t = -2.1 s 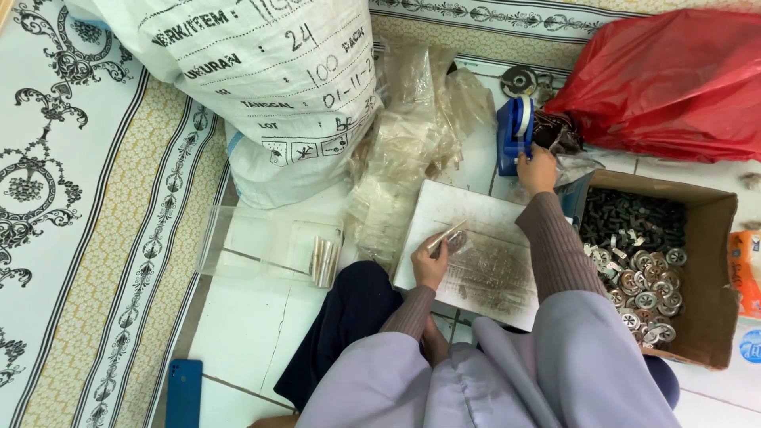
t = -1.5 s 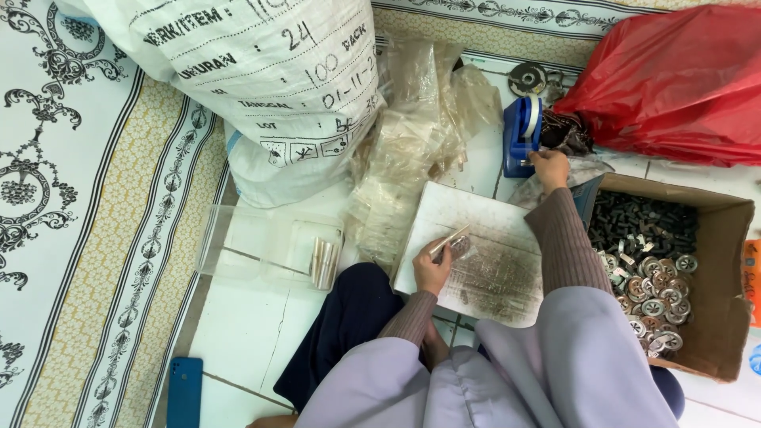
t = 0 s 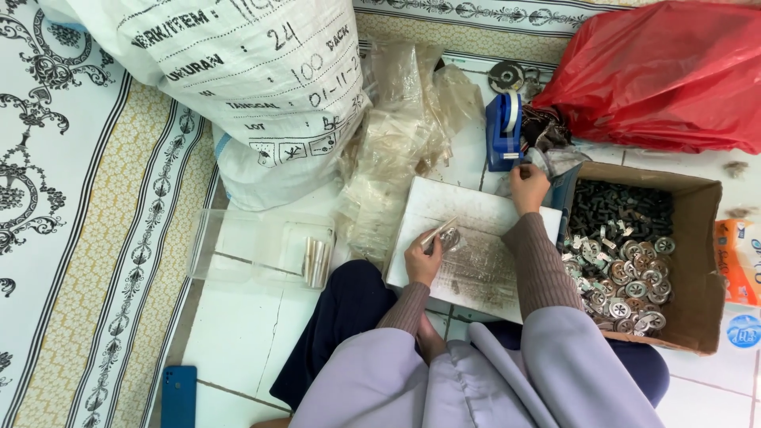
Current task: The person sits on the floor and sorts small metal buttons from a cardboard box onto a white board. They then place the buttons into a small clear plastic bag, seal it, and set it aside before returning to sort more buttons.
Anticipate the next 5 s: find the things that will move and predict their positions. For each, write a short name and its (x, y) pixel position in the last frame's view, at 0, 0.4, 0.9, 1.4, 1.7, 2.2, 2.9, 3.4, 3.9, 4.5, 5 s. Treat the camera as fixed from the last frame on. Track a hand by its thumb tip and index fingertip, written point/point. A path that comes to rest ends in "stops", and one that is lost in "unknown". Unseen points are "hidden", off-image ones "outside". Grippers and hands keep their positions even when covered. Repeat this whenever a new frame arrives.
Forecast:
small clear plastic packet of metal parts: (441, 234) (442, 229) (476, 261) (477, 290) (485, 290) (491, 303) (499, 288) (490, 293) (484, 309) (444, 306) (341, 312)
strip of clear tape: (521, 169) (491, 245) (487, 276) (482, 300) (492, 298) (498, 303) (500, 288) hidden hidden hidden hidden
left hand: (438, 235)/(438, 232) (439, 233)/(436, 233) (467, 259)/(456, 285) (482, 293)/(481, 277) (482, 299)/(490, 285) (484, 312)/(494, 328) (489, 300)/(496, 311) (462, 304)/(480, 312) (494, 325)/(484, 299) (448, 312)/(443, 306) (340, 319)/(341, 310)
right hand: (517, 169)/(517, 167) (492, 247)/(490, 240) (493, 280)/(486, 272) (487, 304)/(481, 301) (499, 298)/(490, 299) (500, 307)/(493, 305) (499, 296)/(499, 297) (481, 315)/(553, 280) (501, 295)/(498, 296) (450, 309)/(446, 284) (351, 313)/(343, 305)

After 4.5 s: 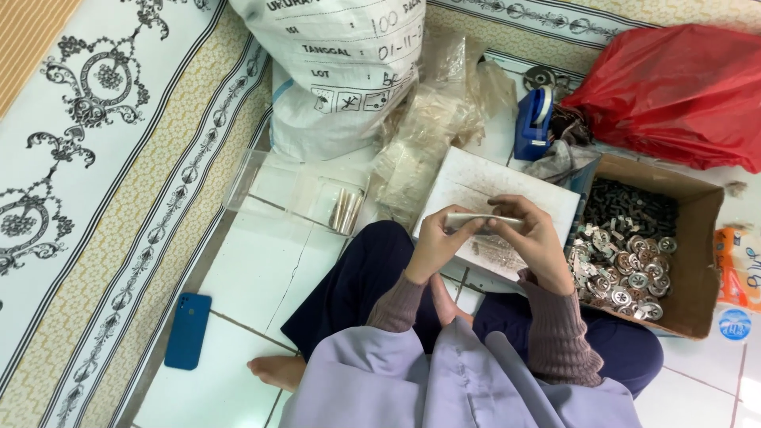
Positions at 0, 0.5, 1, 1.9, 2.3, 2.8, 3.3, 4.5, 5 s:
small clear plastic packet of metal parts: (480, 220) (376, 230) (324, 196) (347, 211) (346, 213) (345, 211) (348, 214) hidden hidden
left hand: (484, 224)/(478, 223) (375, 235)/(375, 230) (323, 211)/(318, 210) (327, 201)/(331, 201) (333, 210)/(338, 204) (329, 206)/(333, 204) (338, 207)/(332, 196) (580, 249)/(572, 213) (592, 279)/(598, 249)
right hand: (487, 222)/(485, 200) (385, 232)/(379, 224) (331, 189)/(327, 190) (360, 201)/(359, 189) (357, 207)/(347, 193) (361, 191)/(356, 182) (354, 195)/(353, 189) (590, 252)/(618, 233) (600, 283)/(628, 272)

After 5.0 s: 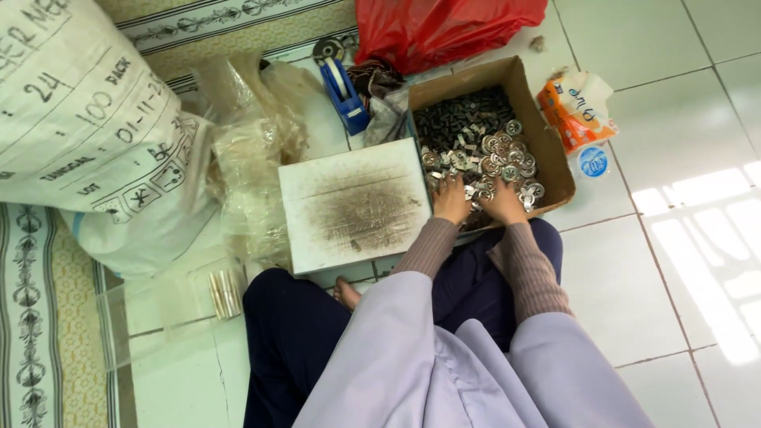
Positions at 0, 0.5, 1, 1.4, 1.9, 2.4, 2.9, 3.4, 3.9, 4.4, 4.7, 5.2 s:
small flat silver metal piece: hidden hidden (477, 188) (475, 187) (480, 182) (483, 176) (481, 181) (479, 180) (385, 209) (379, 216) stops
left hand: (470, 202)/(459, 174) (461, 203)/(460, 191) (470, 194)/(465, 188) (474, 192)/(473, 188) (472, 185)/(470, 180) (463, 176)/(467, 173) (471, 188)/(477, 182) (467, 191)/(471, 181) (373, 214)/(374, 209) (390, 206)/(387, 199) (468, 188)/(470, 167) (458, 209)/(453, 196)
right hand: (478, 200)/(494, 176) (477, 203)/(488, 188) (476, 198)/(483, 177) (477, 192)/(478, 185) (487, 182)/(488, 180) (491, 183)/(490, 170) (486, 176)/(488, 173) (482, 193)/(482, 182) (397, 214)/(391, 208) (415, 197)/(413, 190) (458, 202)/(466, 180) (461, 217)/(470, 196)

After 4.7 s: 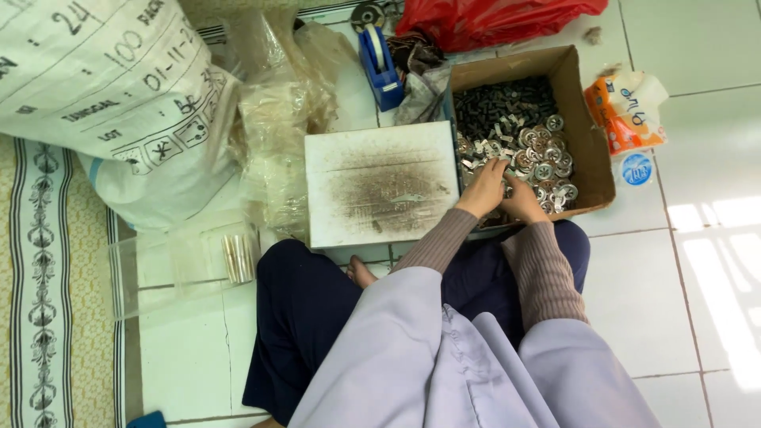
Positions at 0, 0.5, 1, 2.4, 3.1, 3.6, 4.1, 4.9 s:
small flat silver metal piece: hidden hidden (499, 189) (508, 170) (406, 195) stops
left hand: (503, 180)/(508, 158) (486, 200)/(483, 186) (487, 196)/(487, 201) (504, 181)/(507, 160) (399, 199)/(397, 193) (436, 186)/(436, 173) (480, 198)/(483, 181) (499, 179)/(499, 182)
right hand: (488, 192)/(499, 171) (489, 208)/(500, 188) (498, 198)/(498, 188) (519, 184)/(514, 167) (416, 199)/(410, 194) (480, 171)/(482, 160) (486, 207)/(489, 179) (512, 176)/(517, 170)

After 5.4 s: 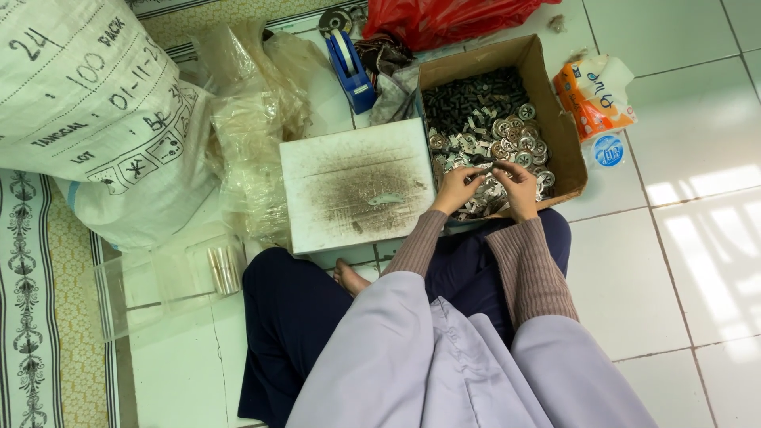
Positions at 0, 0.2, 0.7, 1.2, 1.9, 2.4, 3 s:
small flat silver metal piece: (486, 169) (487, 167) (399, 195) (388, 197) stops
left hand: (483, 176)/(484, 169) (474, 171)/(481, 162) (385, 198)/(386, 192) (371, 204)/(369, 198) (467, 195)/(470, 181) (465, 187)/(468, 183) (471, 167)/(475, 167)
right hand: (489, 168)/(494, 159) (491, 168)/(496, 159) (408, 198)/(405, 194) (395, 197)/(393, 188) (465, 201)/(474, 178) (475, 191)/(479, 180) (497, 163)/(493, 167)

